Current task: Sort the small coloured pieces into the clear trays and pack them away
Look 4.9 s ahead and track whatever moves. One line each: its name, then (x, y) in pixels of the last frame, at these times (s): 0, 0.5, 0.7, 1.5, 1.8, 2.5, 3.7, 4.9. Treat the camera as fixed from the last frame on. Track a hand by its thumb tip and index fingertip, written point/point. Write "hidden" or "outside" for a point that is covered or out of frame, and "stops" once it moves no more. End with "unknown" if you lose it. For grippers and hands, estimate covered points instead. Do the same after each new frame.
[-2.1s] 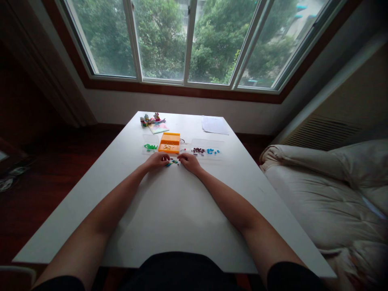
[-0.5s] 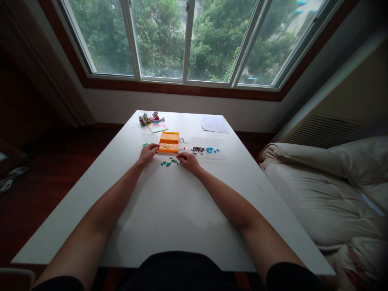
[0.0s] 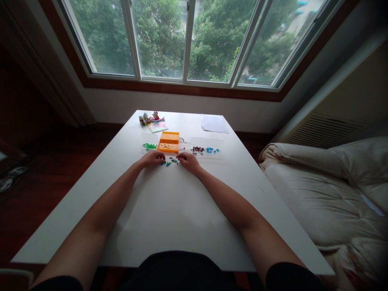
small green piece: hidden hidden hidden hidden hidden hidden (171, 162) (154, 147)
left hand: (164, 161)/(165, 161) (163, 159)/(164, 160) (164, 159)/(165, 160) (161, 151)/(161, 150) (161, 148)/(161, 147) (163, 153)/(166, 152) (172, 165)/(176, 164) (155, 146)/(155, 146)
right hand: (181, 159)/(176, 158) (180, 159)/(176, 158) (180, 159)/(176, 158) (179, 159)/(175, 159) (174, 162)/(170, 159) (174, 161)/(170, 157) (188, 152)/(184, 152) (186, 154)/(183, 154)

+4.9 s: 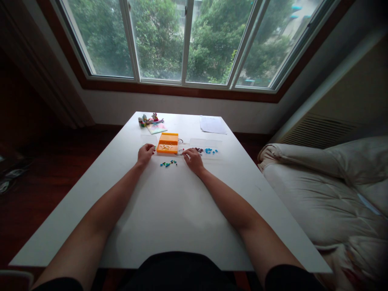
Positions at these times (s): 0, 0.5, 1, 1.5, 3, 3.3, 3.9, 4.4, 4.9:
small green piece: hidden hidden hidden hidden hidden hidden (172, 162) (165, 155) (147, 148)
left hand: (154, 148)/(154, 147) (153, 148)/(154, 147) (166, 159)/(171, 159) (166, 161)/(172, 162) (171, 163)/(177, 162) (171, 164)/(178, 162) (173, 164)/(174, 165) (164, 156)/(166, 155) (146, 146)/(145, 145)

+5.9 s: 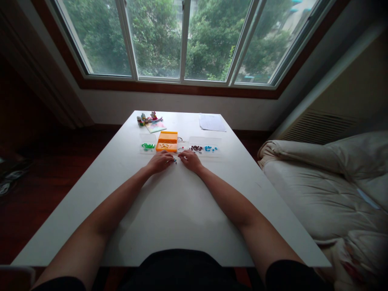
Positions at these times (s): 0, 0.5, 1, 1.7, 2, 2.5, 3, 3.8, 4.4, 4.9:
small pale yellow piece: hidden hidden hidden hidden hidden hidden (179, 158) (175, 151) (171, 143) hidden
left hand: (172, 162)/(175, 162) (174, 159)/(179, 158) (176, 159)/(178, 160) (178, 160)/(179, 161) (177, 160)/(178, 161) (176, 158)/(178, 159) (177, 161)/(179, 161) (174, 153)/(175, 153) (170, 143)/(172, 143) (171, 151)/(173, 152)
right hand: (180, 157)/(178, 158) (180, 157)/(178, 157) (182, 157)/(179, 157) (182, 157)/(179, 157) (187, 151)/(184, 152) (189, 153)/(188, 154) stops

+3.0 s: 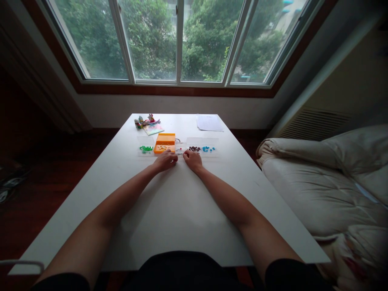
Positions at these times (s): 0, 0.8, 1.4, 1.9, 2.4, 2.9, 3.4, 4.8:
small pale yellow piece: (176, 160) (172, 153) (168, 145) hidden hidden hidden hidden hidden
small blue piece: hidden (176, 165) (176, 165) (176, 165) (176, 165) (173, 164) (172, 163) (203, 144)
left hand: (174, 162)/(176, 163) (171, 155)/(172, 155) (167, 145)/(169, 145) (168, 153)/(170, 154) (171, 161)/(172, 161) (169, 162)/(170, 162) stops
right hand: (185, 154)/(184, 156) (184, 154)/(184, 155) (184, 155)/(184, 156) (184, 155)/(183, 156) (180, 160)/(177, 160) (175, 165)/(172, 160) (174, 164)/(171, 164) (203, 144)/(202, 144)

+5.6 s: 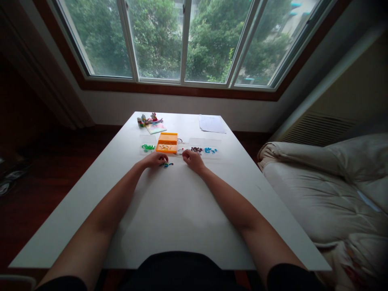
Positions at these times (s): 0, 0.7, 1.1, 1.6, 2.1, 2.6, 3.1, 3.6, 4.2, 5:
small dark brown piece: (172, 164) (172, 164) (172, 164) (172, 164) (172, 164) (172, 164) (178, 161) (197, 146) hidden hidden
left hand: (166, 162)/(167, 162) (167, 162)/(170, 163) (166, 161)/(168, 161) (163, 157)/(165, 158) (163, 153)/(164, 153) (162, 149)/(162, 146) (165, 156)/(166, 155) (163, 162)/(165, 162) (165, 159)/(166, 158) (177, 159)/(175, 158)
right hand: (185, 158)/(183, 157) (191, 153)/(188, 151) (190, 154)/(187, 153) (188, 156)/(186, 154) (186, 157)/(183, 156) (174, 166)/(172, 164) (179, 161)/(178, 161) (199, 146)/(197, 145) (190, 152)/(187, 151) (179, 159)/(178, 159)

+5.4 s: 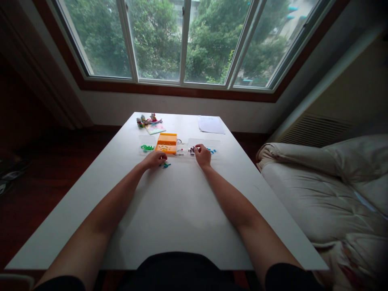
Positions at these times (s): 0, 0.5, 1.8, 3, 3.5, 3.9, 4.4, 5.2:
small blue piece: hidden hidden (165, 167) (165, 167) (173, 165) (181, 165) (197, 148) hidden
small green piece: hidden hidden (166, 165) (166, 165) (166, 165) (167, 164) (159, 150) (149, 147)
left hand: (165, 160)/(166, 160) (164, 164)/(166, 163) (154, 157)/(155, 157) (160, 155)/(162, 155) (167, 164)/(169, 163) (167, 166)/(169, 166) (158, 152)/(160, 151) (147, 148)/(149, 146)
right hand: (196, 148)/(195, 147) (174, 167)/(170, 164) (194, 149)/(193, 150) (170, 172)/(165, 168) (175, 167)/(173, 167) (183, 166)/(182, 166) (199, 150)/(197, 150) (172, 165)/(169, 165)

